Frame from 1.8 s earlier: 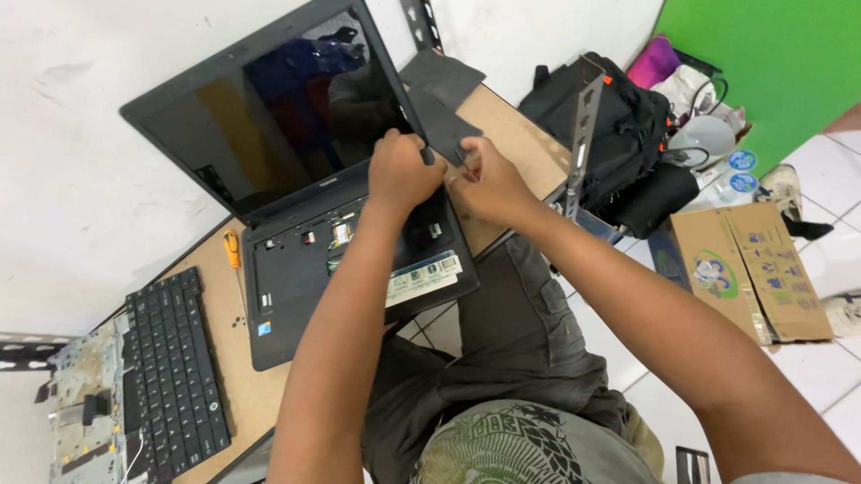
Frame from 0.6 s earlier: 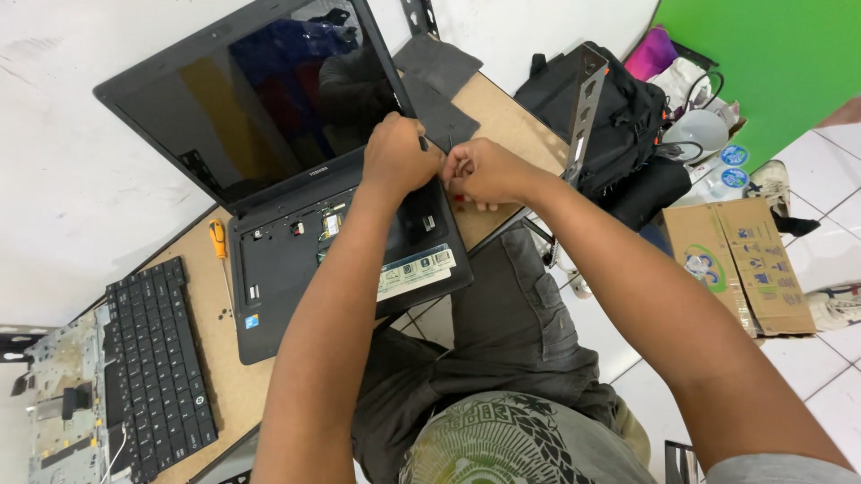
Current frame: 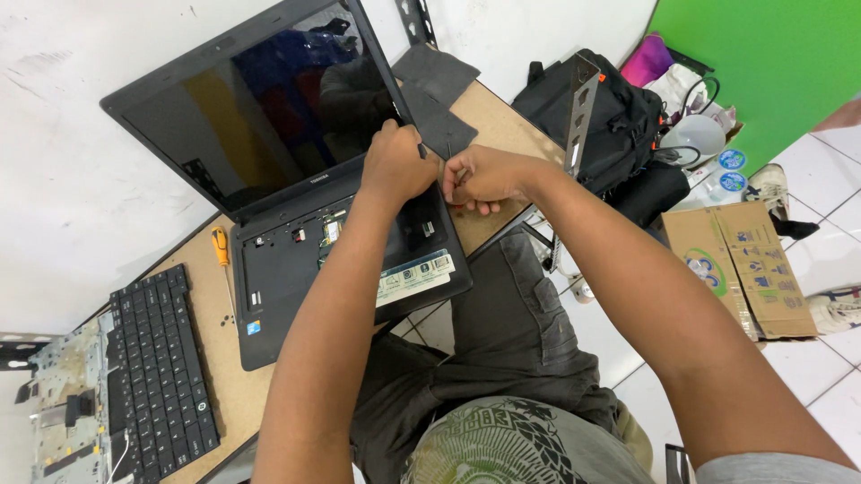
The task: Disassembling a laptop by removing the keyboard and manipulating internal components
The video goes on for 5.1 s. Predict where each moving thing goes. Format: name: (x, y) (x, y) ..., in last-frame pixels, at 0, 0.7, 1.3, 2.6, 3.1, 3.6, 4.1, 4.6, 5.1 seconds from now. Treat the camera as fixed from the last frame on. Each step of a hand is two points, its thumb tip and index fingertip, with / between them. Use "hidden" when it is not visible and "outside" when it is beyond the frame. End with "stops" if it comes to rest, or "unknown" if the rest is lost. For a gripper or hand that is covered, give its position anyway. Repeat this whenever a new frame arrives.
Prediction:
left hand: (428, 158)/(416, 149) (429, 159)/(415, 142) (444, 179)/(408, 143) (447, 182)/(412, 140) (446, 176)/(415, 139) (447, 179)/(415, 143) (445, 177)/(424, 145) (443, 178)/(429, 150) (437, 248)/(425, 191)

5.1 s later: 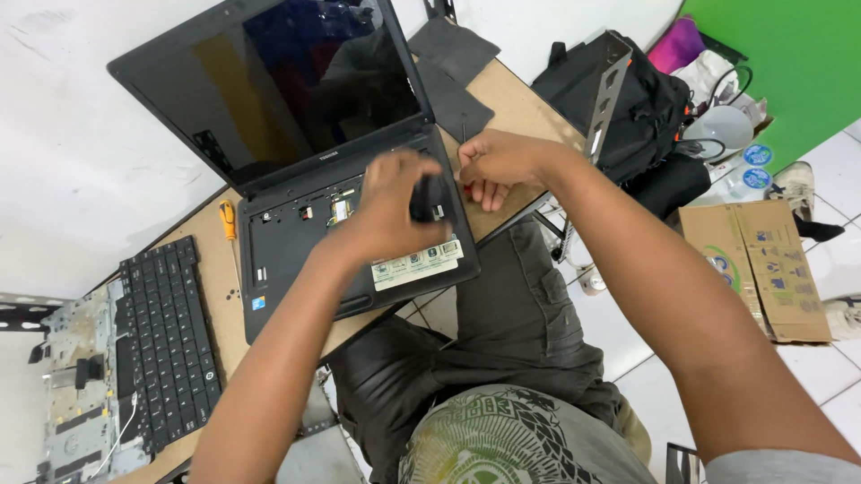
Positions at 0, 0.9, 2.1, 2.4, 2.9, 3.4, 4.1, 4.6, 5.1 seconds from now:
black Toshiba laptop: (334, 176) (318, 180) (318, 168) stops
left hand: (447, 233)/(437, 173) (401, 303)/(395, 243) (423, 263)/(408, 222) (427, 262)/(419, 229) (432, 268)/(419, 246) (430, 268)/(435, 245) (415, 282)/(415, 238) (418, 289)/(433, 210) (420, 283)/(436, 194)
right hand: (458, 184)/(463, 185) (470, 287)/(488, 278) (454, 251)/(452, 275) (451, 254)/(445, 273) (447, 257)/(435, 273) (440, 260)/(429, 274) (426, 273)/(416, 283) stops

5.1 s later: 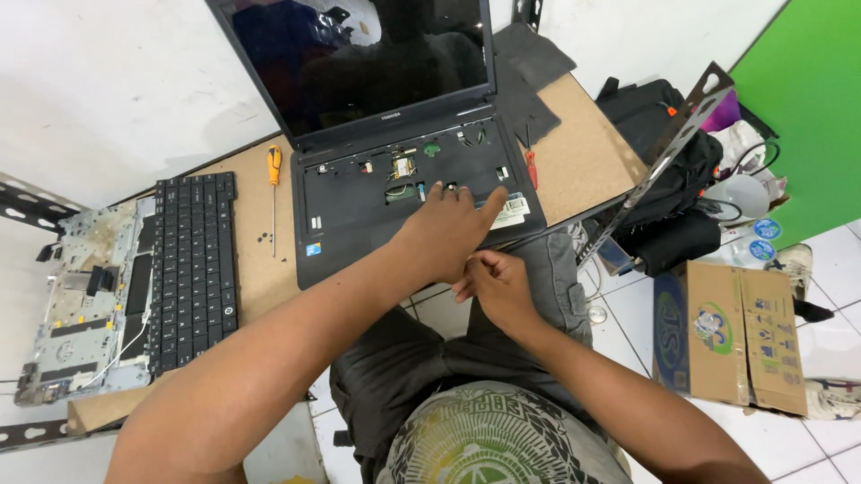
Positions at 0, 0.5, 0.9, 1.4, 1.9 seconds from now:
left hand: (462, 268)/(501, 185) (474, 269)/(503, 202) (477, 250)/(499, 209) (478, 245)/(493, 213) (435, 266)/(460, 201)

